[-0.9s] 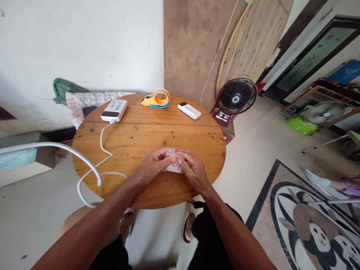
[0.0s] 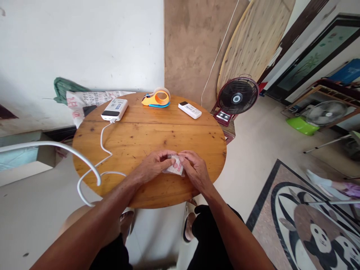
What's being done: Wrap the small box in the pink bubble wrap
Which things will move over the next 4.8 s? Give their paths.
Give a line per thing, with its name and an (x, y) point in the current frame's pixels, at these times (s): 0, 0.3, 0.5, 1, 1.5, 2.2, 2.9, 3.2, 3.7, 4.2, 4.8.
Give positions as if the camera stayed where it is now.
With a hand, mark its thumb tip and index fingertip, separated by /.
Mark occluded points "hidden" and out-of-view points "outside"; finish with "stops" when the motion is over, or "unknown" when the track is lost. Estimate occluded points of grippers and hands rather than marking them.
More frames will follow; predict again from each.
left hand: (177, 161)/(180, 158) (178, 161)/(181, 157) (178, 160)/(181, 158) (178, 159)/(179, 158) (178, 158)/(179, 157) (178, 158)/(180, 155) (177, 159)/(179, 154) (175, 158)/(174, 149) stops
right hand: (182, 158)/(177, 157) (183, 155)/(177, 157) (181, 155)/(177, 159) (180, 164)/(175, 157) (181, 169)/(175, 161) (182, 170)/(174, 164) (180, 170)/(177, 159) (181, 171)/(184, 152) (179, 171)/(177, 157) (179, 171)/(180, 155) (179, 168)/(175, 162)

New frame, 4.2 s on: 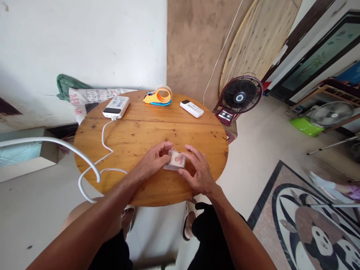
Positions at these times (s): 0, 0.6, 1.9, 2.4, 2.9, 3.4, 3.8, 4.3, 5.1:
right hand: (180, 169)/(181, 154) (179, 167)/(176, 160) (179, 168)/(179, 150) (178, 169)/(177, 155) (183, 166)/(183, 154) (179, 169)/(176, 158) (189, 159)/(186, 155) (184, 159)/(181, 156) (180, 158)/(177, 157)

